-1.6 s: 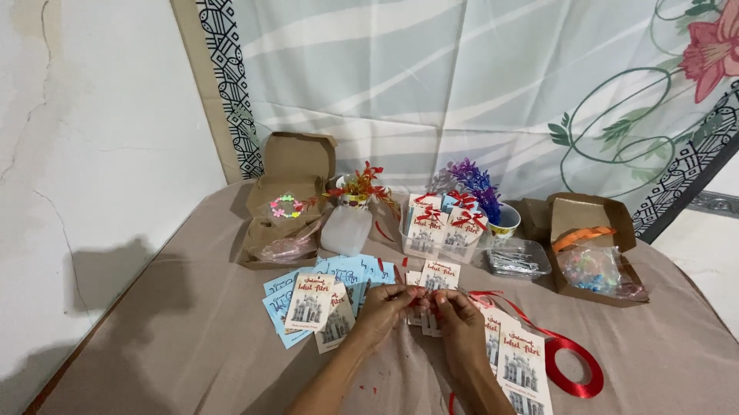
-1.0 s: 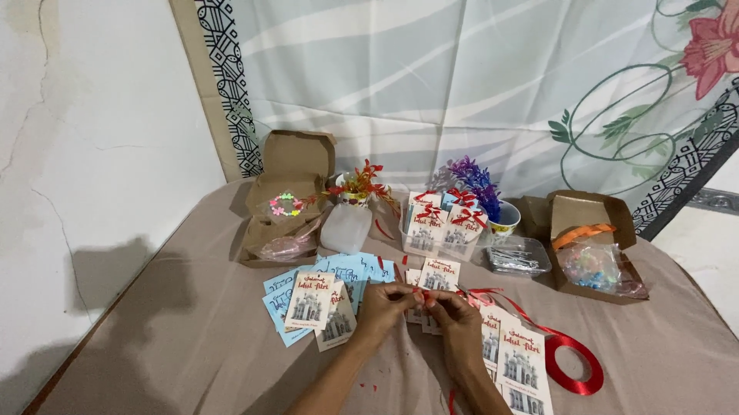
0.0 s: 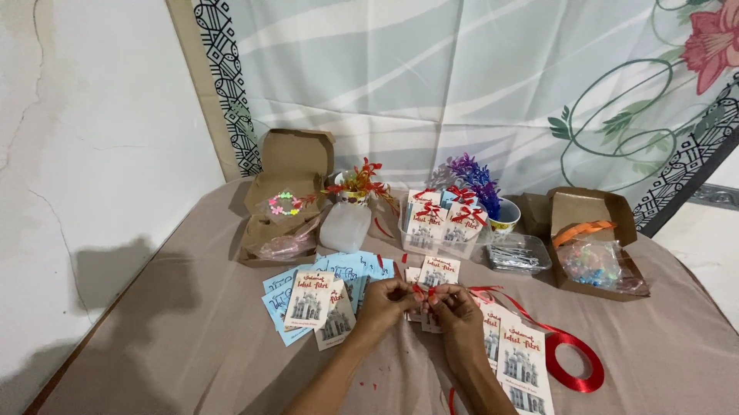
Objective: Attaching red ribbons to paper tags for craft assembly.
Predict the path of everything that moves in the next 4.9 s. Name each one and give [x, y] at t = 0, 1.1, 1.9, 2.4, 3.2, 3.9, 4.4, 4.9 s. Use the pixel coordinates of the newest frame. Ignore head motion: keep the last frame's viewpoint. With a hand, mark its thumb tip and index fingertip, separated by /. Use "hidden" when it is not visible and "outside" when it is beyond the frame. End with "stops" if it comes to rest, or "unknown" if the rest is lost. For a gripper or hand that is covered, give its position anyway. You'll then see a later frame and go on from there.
left hand: [423, 298]/[420, 297] [425, 296]/[424, 290] [422, 298]/[423, 287] [413, 295]/[413, 291] [411, 282]/[413, 284] [427, 293]/[426, 286] stops
right hand: [430, 299]/[434, 292] [430, 297]/[427, 297] [436, 296]/[431, 296] [426, 312]/[421, 298] [444, 291]/[438, 298] [441, 291]/[431, 301] [431, 298]/[431, 295] [433, 298]/[429, 294]

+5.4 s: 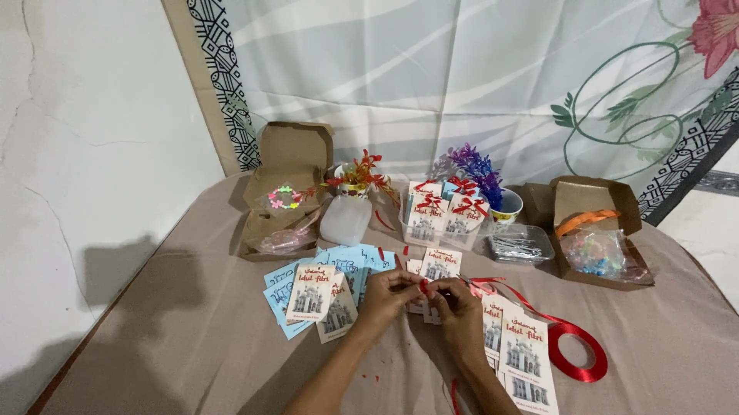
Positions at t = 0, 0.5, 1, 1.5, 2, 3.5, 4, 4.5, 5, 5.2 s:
left hand: [424, 289]/[425, 282] [420, 292]/[427, 285] [422, 296]/[426, 290] [424, 295]/[425, 286] [419, 294]/[421, 286] [428, 296]/[435, 289] [433, 296]/[435, 290] [428, 295]/[433, 288] [428, 296]/[432, 290] [432, 300]/[437, 293]
right hand: [427, 291]/[424, 290] [426, 293]/[430, 287] [423, 295]/[422, 289] [426, 292]/[425, 291] [422, 293]/[420, 294] [438, 291]/[441, 282] [433, 288]/[438, 285] [434, 290]/[435, 289] stops

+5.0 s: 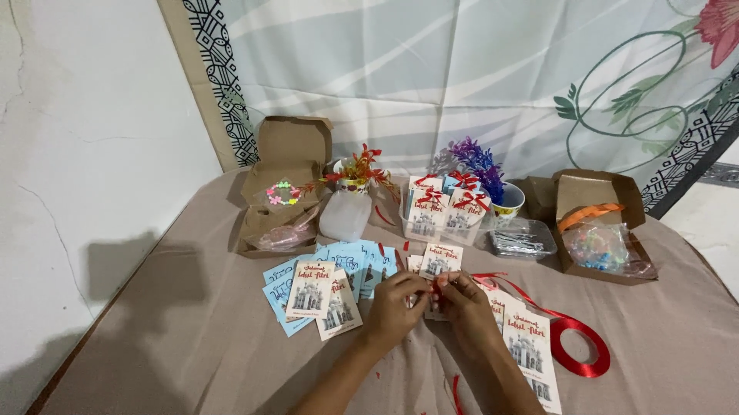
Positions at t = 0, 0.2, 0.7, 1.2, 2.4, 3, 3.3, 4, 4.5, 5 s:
right hand: [441, 283]/[438, 283] [439, 284]/[435, 285] [443, 288]/[440, 282] [432, 289]/[435, 286] [434, 289]/[426, 285] [433, 293]/[432, 291] [431, 296]/[432, 286] [435, 292]/[431, 292] [441, 285]/[441, 285] [439, 292]/[441, 283]

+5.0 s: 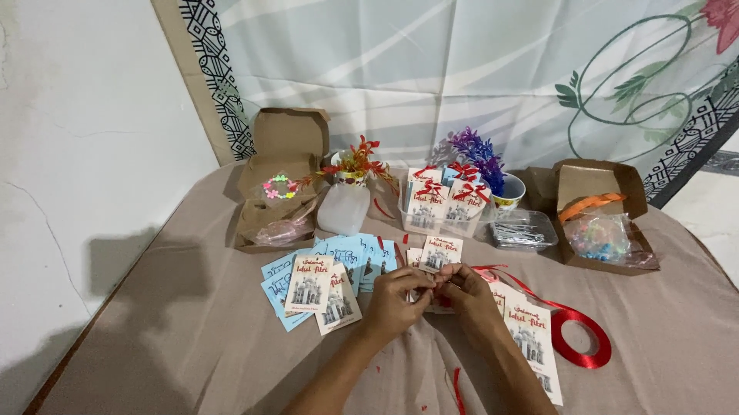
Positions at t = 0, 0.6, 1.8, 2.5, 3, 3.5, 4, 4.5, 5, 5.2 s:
short red ribbon piece: [439, 280] [437, 277] [435, 277] [433, 268] [428, 272] [431, 280] [424, 274] [428, 274] stops
left hand: [434, 291]/[438, 282] [435, 287]/[436, 277] [431, 284]/[433, 277] [419, 277]/[421, 279] [412, 270]/[417, 268] [424, 288]/[433, 280] [414, 266]/[417, 272] [408, 262]/[406, 264] [426, 278]/[432, 276] [419, 274]/[424, 275]
right hand: [439, 286]/[440, 277] [435, 278]/[442, 272] [437, 280]/[440, 281] [453, 270]/[451, 277] [438, 279]/[439, 265] [443, 271]/[438, 274] [435, 285]/[431, 283] [444, 280]/[446, 293] [449, 268]/[438, 276] [445, 271]/[437, 274]

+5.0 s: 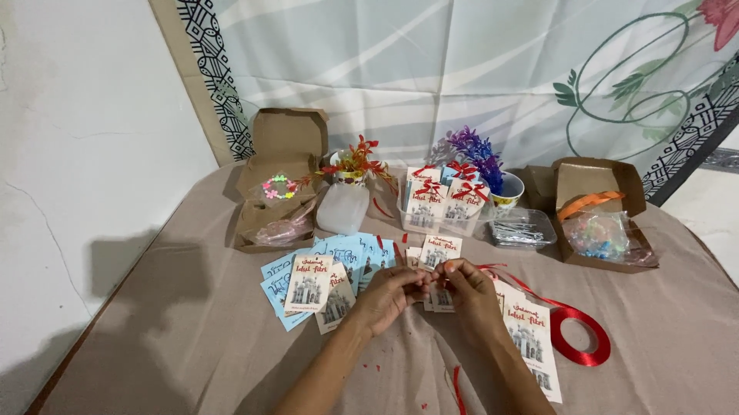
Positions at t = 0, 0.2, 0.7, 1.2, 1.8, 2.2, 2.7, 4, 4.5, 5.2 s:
left hand: [425, 276]/[431, 274] [418, 272]/[423, 272] [428, 292]/[428, 294] [420, 268]/[421, 268] [426, 276]/[426, 268] [428, 275]/[427, 267] [428, 276]/[427, 267] [421, 280]/[422, 275] [420, 279]/[424, 273] [422, 286]/[424, 277]
right hand: [448, 266]/[437, 273] [444, 268]/[436, 271] [449, 269]/[439, 263] [430, 274]/[423, 281] [435, 275]/[429, 265] [434, 276]/[433, 274] [434, 276]/[431, 274] [427, 280]/[428, 277] [428, 280]/[424, 280] [424, 285]/[422, 272]

